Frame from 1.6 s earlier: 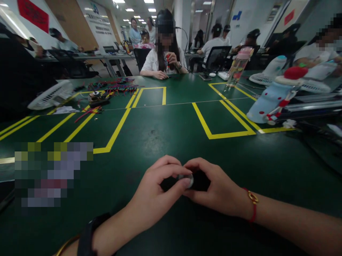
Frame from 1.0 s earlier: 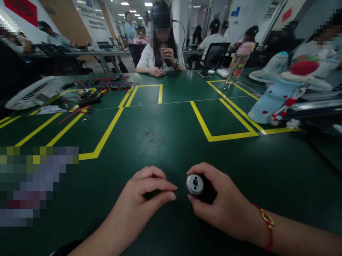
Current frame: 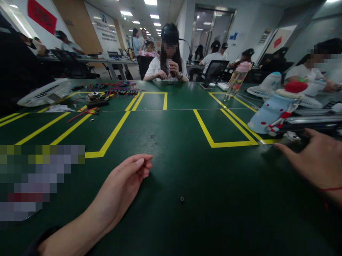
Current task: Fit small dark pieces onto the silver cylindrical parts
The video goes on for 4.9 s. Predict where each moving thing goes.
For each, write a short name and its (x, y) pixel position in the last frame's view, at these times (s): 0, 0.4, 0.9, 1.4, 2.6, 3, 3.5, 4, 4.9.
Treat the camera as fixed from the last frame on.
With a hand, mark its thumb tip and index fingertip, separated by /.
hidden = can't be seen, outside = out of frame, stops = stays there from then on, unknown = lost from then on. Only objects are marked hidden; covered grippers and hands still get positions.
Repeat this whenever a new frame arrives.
silver cylindrical motor: (287, 139) (287, 139) (287, 139) (287, 139) (187, 188) (189, 194) (194, 193) (281, 144) (278, 146)
small dark ring piece: (182, 199) hidden hidden hidden (187, 185) (184, 190) (182, 196) (179, 193) hidden
left hand: (145, 158)/(152, 156) (146, 159)/(152, 158) (151, 162)/(156, 162) (151, 163)/(157, 163) (167, 181)/(171, 170) (189, 191)/(193, 192) (181, 197)/(181, 193) (133, 159)/(141, 161) (137, 160)/(143, 166)

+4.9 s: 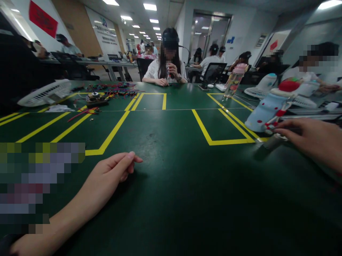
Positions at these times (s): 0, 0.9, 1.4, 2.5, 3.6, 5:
silver cylindrical motor: (274, 142) (274, 142) (273, 141) (185, 184) (281, 139) (278, 143)
small dark ring piece: hidden hidden hidden (184, 182) (181, 189) hidden
left hand: (136, 155)/(142, 162) (135, 159)/(140, 163) (138, 160)/(141, 164) (182, 178)/(188, 180) (134, 158)/(136, 157) (133, 160)/(136, 158)
right hand: (274, 131)/(274, 129) (279, 132)/(284, 135) (283, 138)/(281, 132) (187, 204)/(180, 181) (273, 142)/(281, 136) (286, 135)/(288, 136)

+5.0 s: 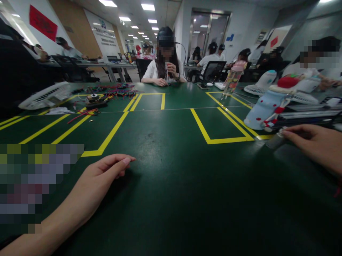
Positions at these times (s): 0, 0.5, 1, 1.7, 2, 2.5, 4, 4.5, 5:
silver cylindrical motor: (276, 141) (276, 141) (216, 166) (186, 182) (189, 181) (250, 143) (278, 139) stops
left hand: (131, 160)/(134, 159) (130, 160)/(133, 159) (132, 158)/(135, 159) (186, 174)/(189, 177) (182, 190)/(181, 187) (147, 168)/(150, 169) (135, 162)/(139, 165) stops
right hand: (286, 133)/(288, 133) (286, 133)/(289, 134) (228, 170)/(223, 152) (188, 198)/(182, 169) (193, 198)/(184, 176) (245, 150)/(249, 136) (287, 130)/(292, 132) (291, 132)/(296, 132) (288, 131)/(293, 134)

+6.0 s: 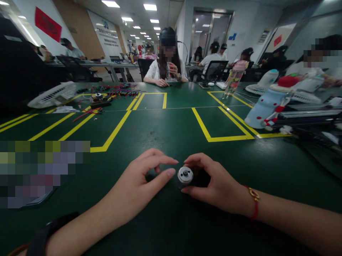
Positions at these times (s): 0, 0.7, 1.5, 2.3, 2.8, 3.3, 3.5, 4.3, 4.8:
silver cylindrical motor: (185, 176) (212, 157) (278, 142) (278, 142) (278, 142) (276, 140) (221, 156) (193, 175) (228, 146)
small dark ring piece: (185, 173) (181, 182) (181, 183) hidden hidden hidden hidden (184, 166) (183, 183)
left hand: (173, 169)/(178, 165) (178, 180)/(182, 175) (146, 163)/(149, 159) (147, 163)/(148, 161) (147, 164)/(148, 161) (147, 164)/(148, 162) (147, 164)/(149, 162) (183, 168)/(187, 170) (163, 166)/(166, 166)
right hand: (187, 196)/(185, 165) (214, 166)/(210, 148) (191, 192)/(186, 172) (285, 134)/(289, 134) (286, 134)/(292, 135) (272, 142)/(280, 134) (227, 164)/(226, 146) (194, 192)/(190, 165) (225, 156)/(227, 139)

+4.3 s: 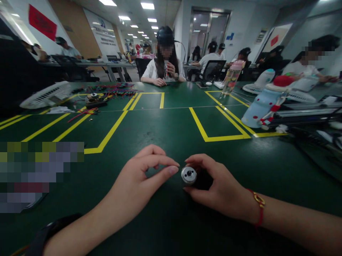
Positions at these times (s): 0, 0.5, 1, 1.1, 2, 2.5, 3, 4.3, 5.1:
silver cylindrical motor: (189, 176) (224, 146) (261, 139) (269, 137) (269, 137) (269, 137) (269, 137) (188, 176) (274, 137)
small dark ring piece: (179, 167) (179, 184) (179, 184) (179, 184) hidden hidden hidden (187, 173) (176, 181)
left hand: (178, 169)/(182, 170) (158, 167)/(161, 167) (138, 160)/(140, 159) (140, 162)/(141, 161) (141, 164)/(141, 164) (141, 165)/(141, 164) (141, 165)/(142, 164) (178, 168)/(182, 166) (144, 163)/(146, 164)
right hand: (189, 192)/(186, 165) (220, 155)/(223, 138) (233, 155)/(236, 135) (193, 188)/(187, 168) (273, 130)/(275, 131) (278, 129)/(282, 129) (276, 129)/(279, 130) (189, 193)/(184, 168) (268, 138)/(279, 129)

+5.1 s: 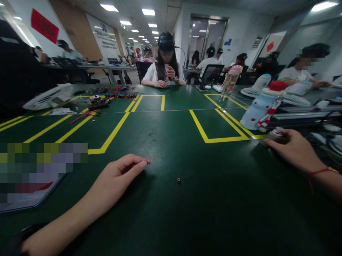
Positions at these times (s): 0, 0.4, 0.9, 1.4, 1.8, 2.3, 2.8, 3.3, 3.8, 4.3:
silver cylindrical motor: (271, 138) (271, 139) (271, 139) (271, 139) (271, 139) (269, 138) (186, 177) (187, 176) (207, 162) (276, 137)
small dark ring piece: (178, 180) (178, 180) hidden hidden hidden hidden hidden (187, 169) (178, 181) (178, 181)
left hand: (148, 162)/(149, 164) (150, 164)/(151, 166) (152, 165)/(152, 167) (153, 168)/(152, 170) (152, 168)/(152, 170) (152, 169)/(152, 171) (152, 168)/(152, 170) (185, 168)/(187, 169) (175, 177)/(177, 171) (141, 162)/(143, 163)
right hand: (265, 139)/(276, 131) (178, 193)/(173, 180) (274, 134)/(275, 133) (278, 131)/(280, 133) (276, 133)/(278, 133) (271, 139)/(278, 131) (190, 188)/(185, 175) (188, 190)/(183, 168) (205, 169)/(205, 154) unknown

